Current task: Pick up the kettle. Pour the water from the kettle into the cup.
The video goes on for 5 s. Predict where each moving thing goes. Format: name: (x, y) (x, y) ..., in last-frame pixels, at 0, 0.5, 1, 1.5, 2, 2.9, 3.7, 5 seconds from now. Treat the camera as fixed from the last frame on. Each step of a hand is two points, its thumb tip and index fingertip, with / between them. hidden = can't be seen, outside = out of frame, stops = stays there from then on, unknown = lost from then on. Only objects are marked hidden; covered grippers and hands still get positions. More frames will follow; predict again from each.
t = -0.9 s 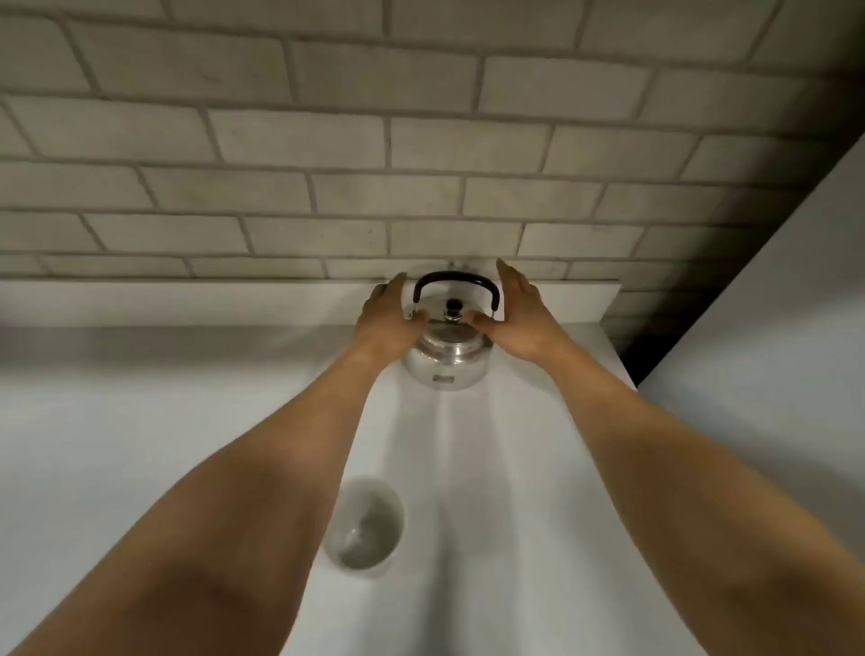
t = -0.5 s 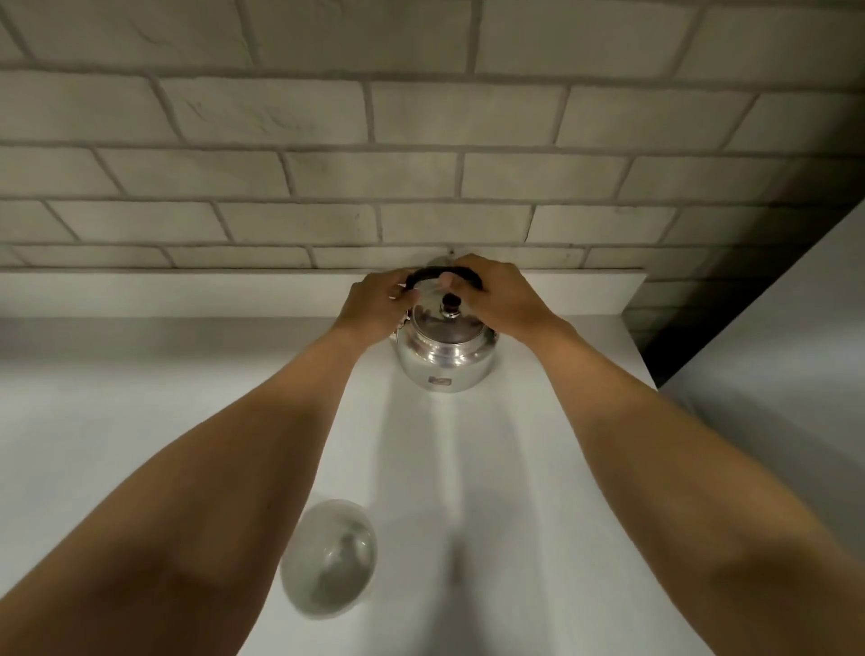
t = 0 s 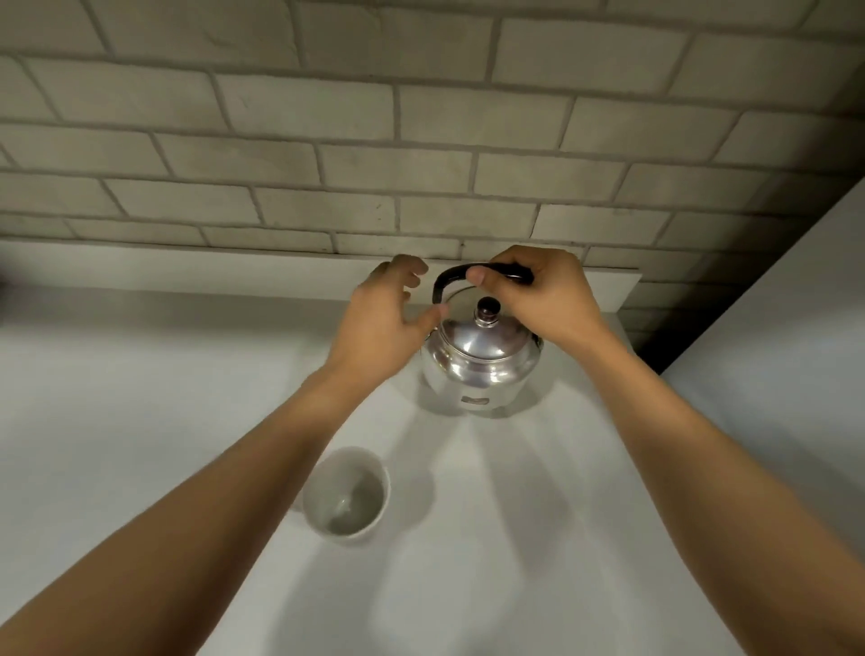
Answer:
silver kettle with black handle: (481, 354) (520, 457) (524, 529) (513, 536) (512, 530) (539, 522) (551, 502) (545, 493)
left hand: (444, 308)/(426, 273) (515, 489)/(482, 406) (516, 558)/(482, 473) (504, 567)/(465, 480) (496, 551)/(453, 470) (508, 539)/(455, 454) (517, 513)/(462, 433) (507, 510)/(457, 437)
right hand: (472, 268)/(481, 274) (501, 359)/(512, 367) (488, 448)/(498, 446) (445, 456)/(466, 444) (383, 463)/(417, 437) (349, 471)/(396, 438) (342, 454)/(394, 421) (329, 461)/(381, 420)

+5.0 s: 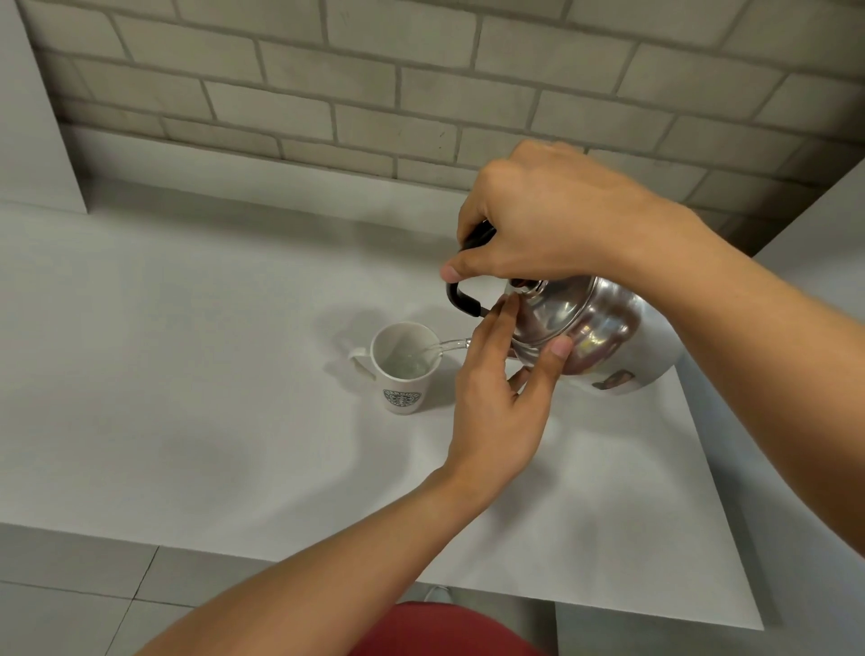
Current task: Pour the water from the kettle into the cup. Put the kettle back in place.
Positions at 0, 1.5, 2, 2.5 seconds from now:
silver kettle with black handle: (585, 322) (568, 365) (551, 313) (509, 246)
left hand: (554, 334)/(517, 287) (531, 350)/(504, 316) (505, 251)/(508, 242) (478, 197)/(481, 205)
right hand: (434, 268)/(467, 255) (565, 273)/(566, 275) (600, 245)/(592, 215) (558, 211)/(550, 213)

